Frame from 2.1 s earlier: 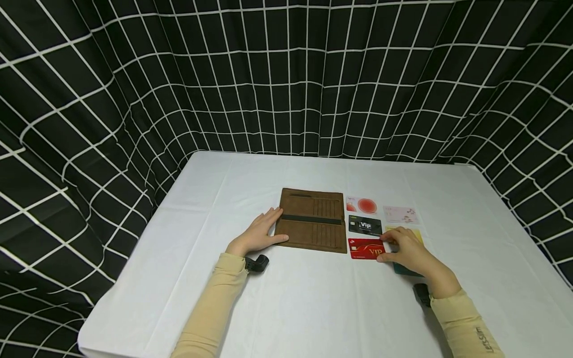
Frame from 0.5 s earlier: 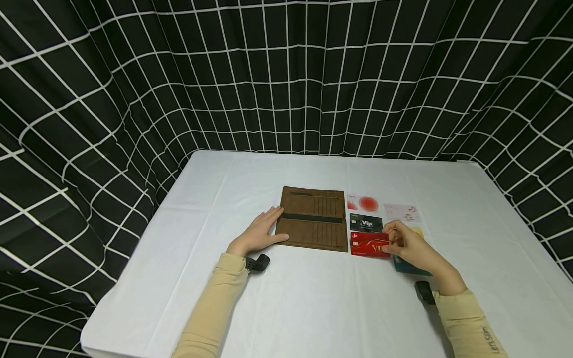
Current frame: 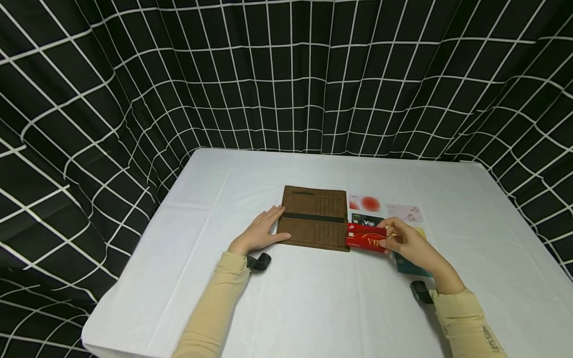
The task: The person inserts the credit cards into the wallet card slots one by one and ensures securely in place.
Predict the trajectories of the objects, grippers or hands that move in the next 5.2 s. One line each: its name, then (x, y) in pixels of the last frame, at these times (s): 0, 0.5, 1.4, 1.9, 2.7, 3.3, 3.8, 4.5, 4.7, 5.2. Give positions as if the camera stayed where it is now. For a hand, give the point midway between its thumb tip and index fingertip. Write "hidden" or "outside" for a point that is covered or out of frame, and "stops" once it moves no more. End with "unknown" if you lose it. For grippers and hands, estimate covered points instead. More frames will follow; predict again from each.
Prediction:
red VIP card: (366, 238) (354, 236) (338, 229) (332, 231) (330, 232) (327, 232) (324, 232) stops
right hand: (384, 235) (371, 232) (354, 227) (349, 227) (345, 227) (339, 227) (336, 226) (331, 226) (333, 226) (338, 230)

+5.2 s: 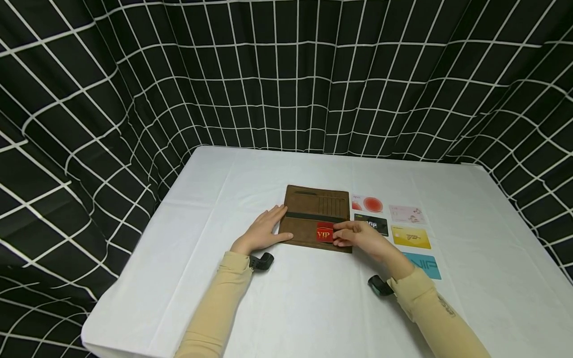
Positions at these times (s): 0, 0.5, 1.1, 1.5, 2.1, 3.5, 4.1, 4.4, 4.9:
right hand: (342, 231) (335, 237) (338, 236) (334, 235) (329, 235) (336, 231) (360, 232) (378, 232) (408, 241)

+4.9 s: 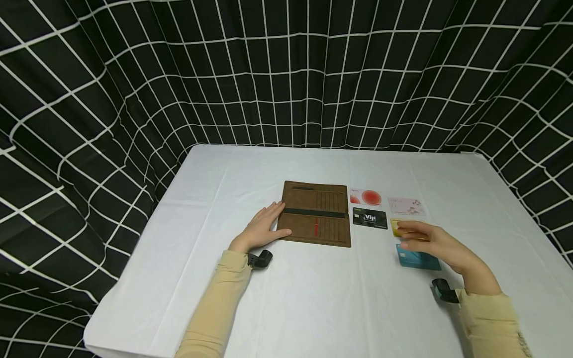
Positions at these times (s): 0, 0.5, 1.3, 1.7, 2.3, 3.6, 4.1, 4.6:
right hand: (406, 234) (426, 240) (437, 247) (436, 251) (434, 256) (438, 258) (436, 251) (436, 244)

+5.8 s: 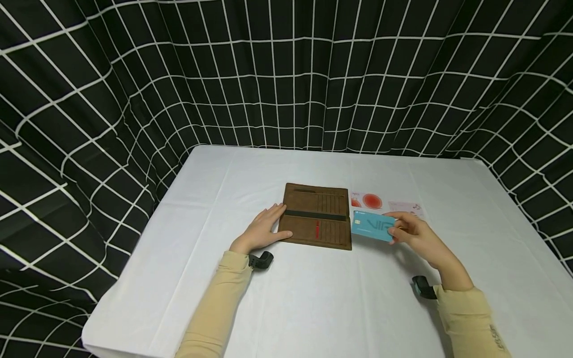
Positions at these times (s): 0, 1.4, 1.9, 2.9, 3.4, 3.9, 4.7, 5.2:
light blue VIP card: (373, 227) (344, 226) (340, 226) (339, 231) (337, 232) (336, 232) (333, 231) (330, 231)
right hand: (393, 224) (360, 220) (357, 221) (355, 228) (355, 228) (352, 225) (345, 226) (340, 227)

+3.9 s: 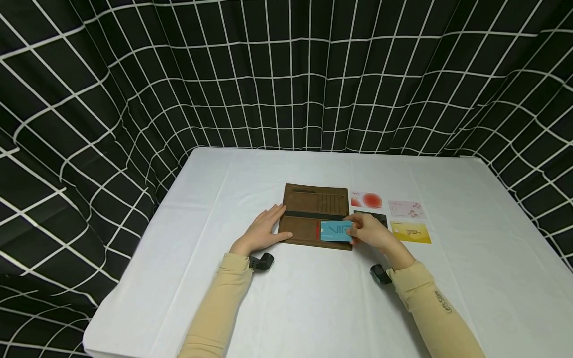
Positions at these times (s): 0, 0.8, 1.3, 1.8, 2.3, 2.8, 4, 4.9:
right hand: (351, 225) (345, 226) (340, 227) (337, 227) (333, 227) (332, 227) (339, 235) (338, 236)

